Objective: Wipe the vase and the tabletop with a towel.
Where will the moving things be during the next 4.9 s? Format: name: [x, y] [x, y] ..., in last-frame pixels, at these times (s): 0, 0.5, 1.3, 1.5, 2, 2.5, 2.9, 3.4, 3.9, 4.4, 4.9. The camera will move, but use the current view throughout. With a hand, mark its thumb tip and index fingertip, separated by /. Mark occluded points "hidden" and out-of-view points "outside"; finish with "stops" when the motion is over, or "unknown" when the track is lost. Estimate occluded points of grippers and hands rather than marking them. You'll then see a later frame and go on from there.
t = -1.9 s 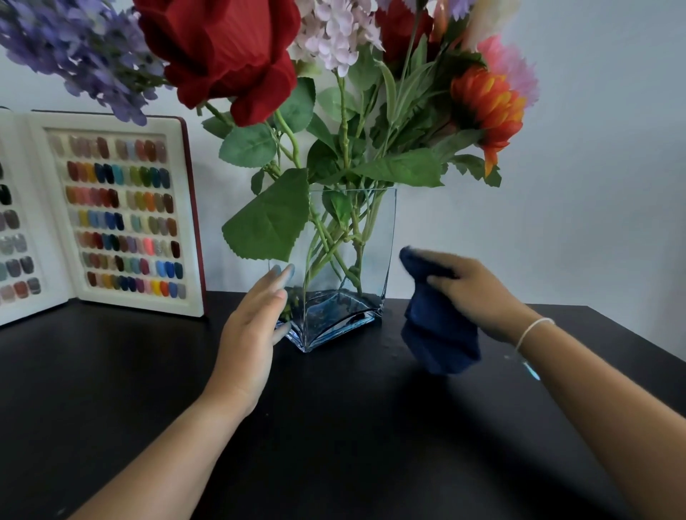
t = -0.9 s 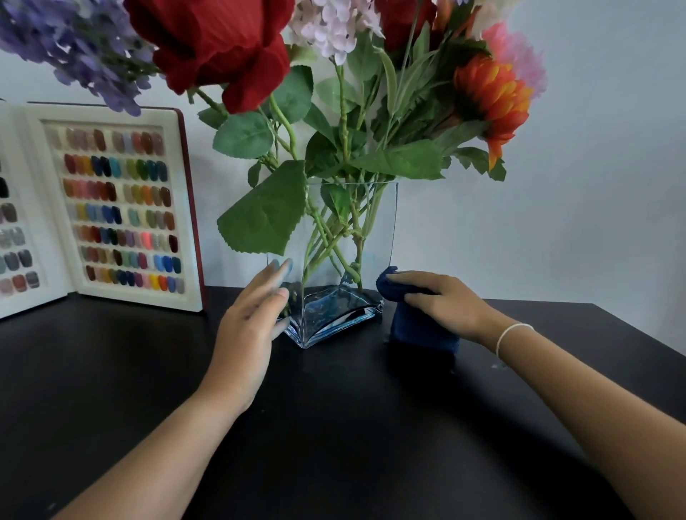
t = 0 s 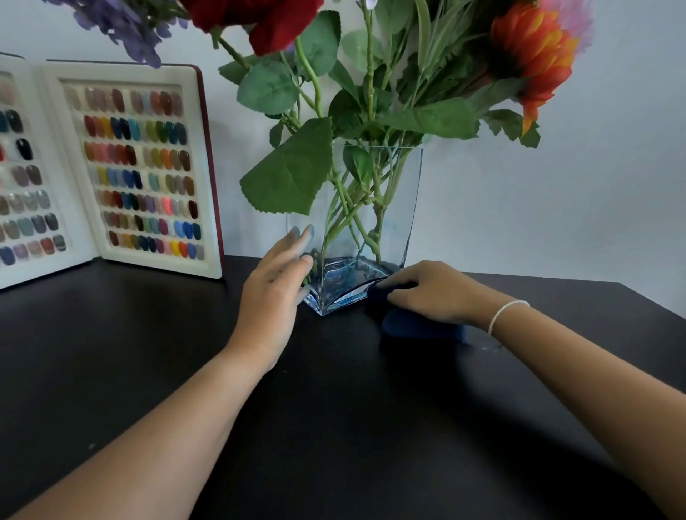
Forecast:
dark blue towel: [418, 319] [407, 325] [386, 323] [385, 323] [412, 303] [370, 320] [430, 217] [414, 302] [413, 208] [394, 308] [406, 198]
right hand: [390, 290]/[368, 282] [369, 312]/[362, 289] [352, 317]/[353, 289] [351, 315]/[351, 289] [383, 296]/[390, 276] [339, 324]/[337, 290] [417, 210]/[432, 160] [391, 297]/[378, 273] [404, 186]/[407, 151] [379, 300]/[360, 286] [404, 168]/[401, 138]

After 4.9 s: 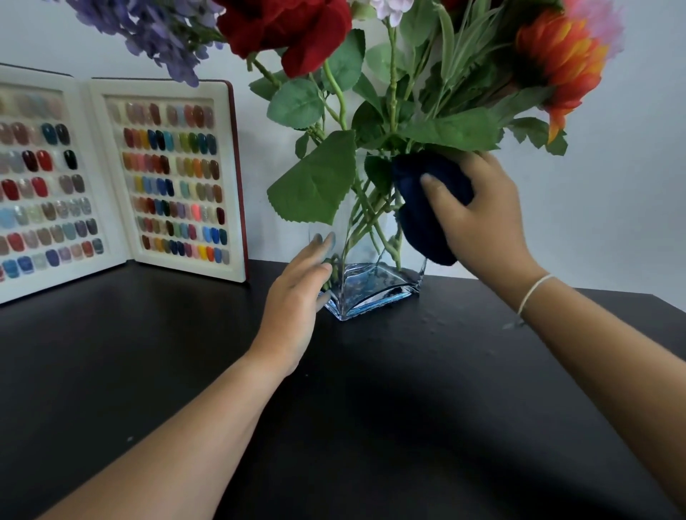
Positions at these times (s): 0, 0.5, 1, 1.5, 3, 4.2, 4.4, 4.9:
dark blue towel: [429, 207] [391, 318] [404, 211] [397, 284] [434, 310] [404, 223] [395, 232] [372, 295]
left hand: [325, 261]/[341, 229] [332, 268]/[343, 229] [321, 281]/[339, 230] [334, 267]/[340, 230] [323, 279]/[336, 229] [317, 297]/[338, 234] stops
right hand: [427, 177]/[424, 148] [379, 314]/[361, 299] [404, 179]/[400, 152] [381, 276]/[370, 244] [416, 292]/[420, 289] [394, 198]/[395, 172] [379, 215]/[383, 182] [364, 310]/[349, 279]

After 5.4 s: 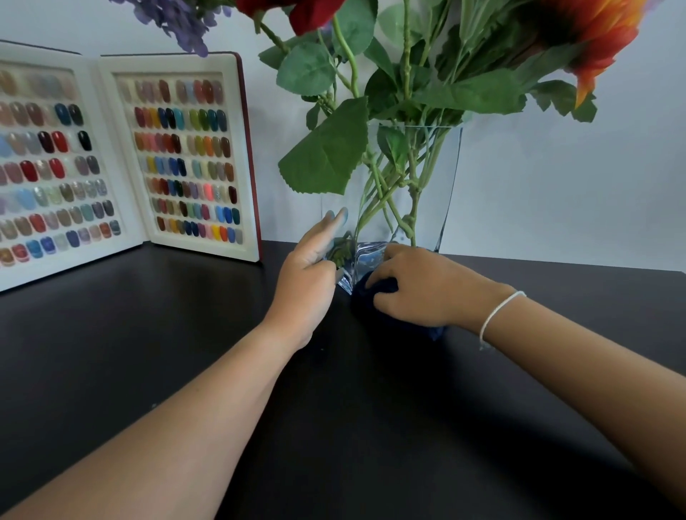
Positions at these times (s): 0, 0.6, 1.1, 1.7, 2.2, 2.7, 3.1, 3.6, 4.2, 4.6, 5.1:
dark blue towel: [388, 302] [454, 291] [407, 309] [491, 322] [492, 316] [492, 316] [492, 316] [492, 316] [470, 316] [356, 279] [427, 300]
left hand: [330, 271]/[351, 207] [329, 265]/[349, 204] [329, 262]/[350, 205] [366, 249]/[347, 205] [359, 243]/[336, 201] [339, 231]/[327, 198] [340, 226]/[332, 198] [338, 227]/[333, 197] [332, 241]/[335, 208] [282, 288]/[290, 269] [279, 288]/[288, 271]
right hand: [367, 290]/[356, 283] [439, 268]/[423, 263] [386, 284]/[368, 278] [455, 311]/[439, 305] [443, 244]/[433, 227] [451, 245]/[439, 229] [460, 244]/[446, 231] [458, 246]/[445, 230] [437, 319]/[422, 285] [330, 263]/[321, 249] [392, 271]/[389, 269]

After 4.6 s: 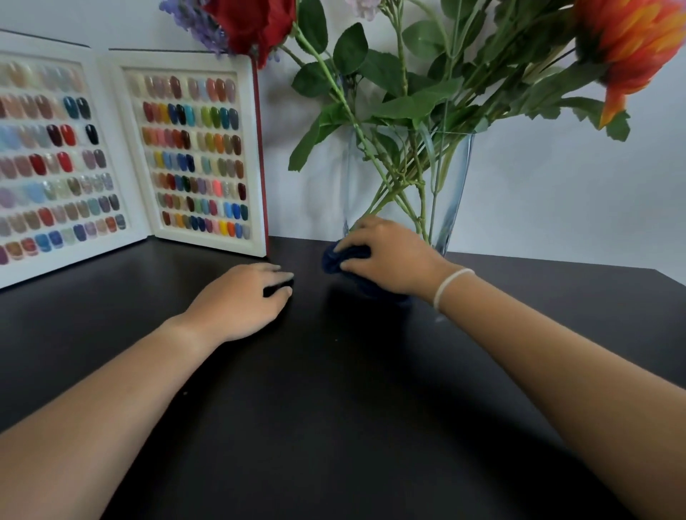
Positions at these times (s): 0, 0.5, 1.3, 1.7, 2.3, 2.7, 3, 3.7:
dark blue towel: [362, 274] [427, 294] [538, 348] outside outside hidden hidden hidden
left hand: [292, 282]/[298, 264] [289, 282]/[296, 266] [406, 362]/[422, 318] unknown
right hand: [339, 259]/[330, 246] [396, 267]/[393, 265] [544, 306]/[568, 248] outside unknown

